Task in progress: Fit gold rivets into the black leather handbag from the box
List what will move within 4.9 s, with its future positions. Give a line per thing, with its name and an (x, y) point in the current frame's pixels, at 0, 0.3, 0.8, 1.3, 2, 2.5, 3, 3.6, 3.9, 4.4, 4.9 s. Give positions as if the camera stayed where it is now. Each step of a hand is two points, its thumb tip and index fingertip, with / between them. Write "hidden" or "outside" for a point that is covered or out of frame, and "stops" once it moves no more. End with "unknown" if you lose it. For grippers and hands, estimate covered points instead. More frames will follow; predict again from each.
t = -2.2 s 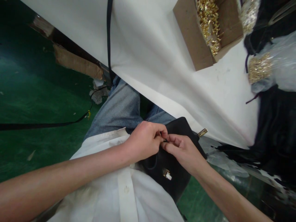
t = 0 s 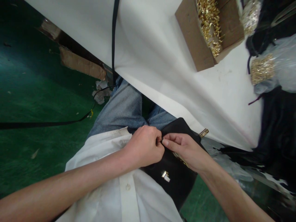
left hand: (158, 143)/(159, 149) (157, 145)/(158, 151) (158, 145)/(161, 150) (158, 143)/(161, 148) (158, 143)/(160, 146) (159, 144)/(162, 147) (159, 143)/(161, 147) (157, 144)/(157, 147) (156, 143)/(159, 147) (155, 143)/(158, 147) (155, 141)/(159, 135)
right hand: (160, 141)/(162, 146) (160, 143)/(161, 147) (164, 150)/(163, 150) (164, 150)/(162, 148) (162, 148)/(160, 147) (164, 140)/(170, 148) (161, 139)/(167, 147) (159, 145)/(161, 146) (158, 149)/(160, 147) (160, 149)/(159, 148) (160, 147)/(159, 147)

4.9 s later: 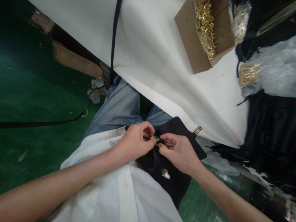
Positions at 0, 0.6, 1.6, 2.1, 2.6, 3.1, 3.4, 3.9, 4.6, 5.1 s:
left hand: (154, 140)/(157, 134) (157, 141)/(163, 142) (162, 148)/(161, 143) (161, 147)/(163, 146) (161, 147)/(164, 145) (161, 150)/(163, 145) stops
right hand: (158, 146)/(157, 147) (157, 149)/(157, 146) (162, 150)/(163, 157) (161, 151)/(161, 155) (160, 147)/(164, 155) (161, 147)/(163, 155) (162, 146)/(163, 154) (160, 150)/(163, 155) (162, 151)/(168, 155) (161, 150)/(165, 155)

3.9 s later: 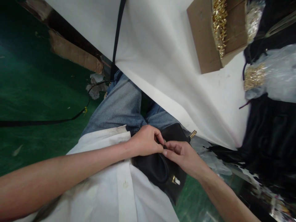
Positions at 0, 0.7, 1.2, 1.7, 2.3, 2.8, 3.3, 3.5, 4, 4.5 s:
black leather handbag: (163, 163) (164, 165) (163, 164) (165, 165) (164, 164) (164, 164) (165, 163) (171, 167) (175, 167) (178, 167)
left hand: (161, 150)/(163, 146) (162, 149)/(165, 147) (163, 150)/(164, 146) (164, 149)/(165, 146) (165, 149)/(167, 145) (164, 144)/(164, 141) (167, 148)/(166, 142) (177, 157)/(167, 142) (161, 149)/(167, 139) (169, 162)/(172, 149)
right hand: (161, 151)/(163, 155) (163, 151)/(169, 156) (161, 151)/(165, 156) (165, 152)/(164, 155) (162, 152)/(163, 155) (163, 148)/(162, 152) (164, 147)/(162, 148) (166, 146)/(162, 147) (165, 145)/(166, 151) (167, 143)/(166, 146)

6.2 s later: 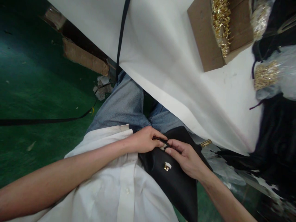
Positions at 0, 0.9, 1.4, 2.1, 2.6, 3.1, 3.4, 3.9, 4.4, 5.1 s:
left hand: (164, 145)/(171, 142) (167, 147)/(167, 144) (168, 149)/(167, 146) (168, 151)/(168, 147) (166, 149)/(168, 147) (168, 149)/(168, 147) (170, 152)/(169, 148) (169, 149)/(169, 147) (169, 149)/(170, 147) (168, 151)/(169, 148)
right hand: (166, 149)/(166, 153) (171, 151)/(173, 148) (171, 153)/(166, 147) (172, 152)/(172, 158) (168, 153)/(168, 154) (167, 152)/(170, 148) (169, 153)/(171, 149) (168, 154)/(174, 147) (171, 154)/(173, 148) (171, 154)/(173, 148)

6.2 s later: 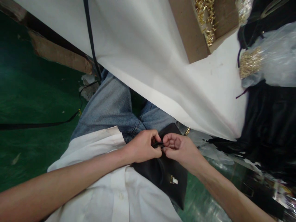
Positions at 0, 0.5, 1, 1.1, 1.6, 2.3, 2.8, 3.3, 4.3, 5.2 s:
black leather handbag: (166, 167) (167, 167) (170, 169) (168, 166) (169, 172) (165, 167) (163, 156) (170, 132) (166, 157) (184, 197)
left hand: (160, 150)/(160, 144) (159, 149)/(160, 143) (163, 150)/(163, 143) (164, 149)/(164, 142) (162, 151)/(164, 145) (158, 145)/(158, 141) (157, 143)/(156, 138) (165, 134)/(171, 125) (158, 131)/(164, 122) (191, 135)/(197, 120)
right hand: (164, 152)/(163, 145) (164, 152)/(162, 142) (169, 151)/(167, 143) (170, 152)/(169, 141) (169, 154)/(168, 143) (161, 148)/(161, 138) (159, 146)/(164, 141) (173, 137)/(178, 135) (168, 133)/(157, 133) (194, 150)/(188, 143)

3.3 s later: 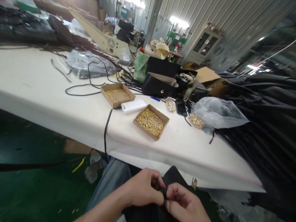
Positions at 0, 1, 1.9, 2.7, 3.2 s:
black leather handbag: (163, 202) outside outside outside outside
left hand: (160, 206)/(163, 193) (154, 205)/(158, 192) (171, 199)/(177, 181) outside unknown
right hand: (164, 207)/(170, 203) (163, 205)/(154, 208) (175, 216)/(175, 211) outside outside

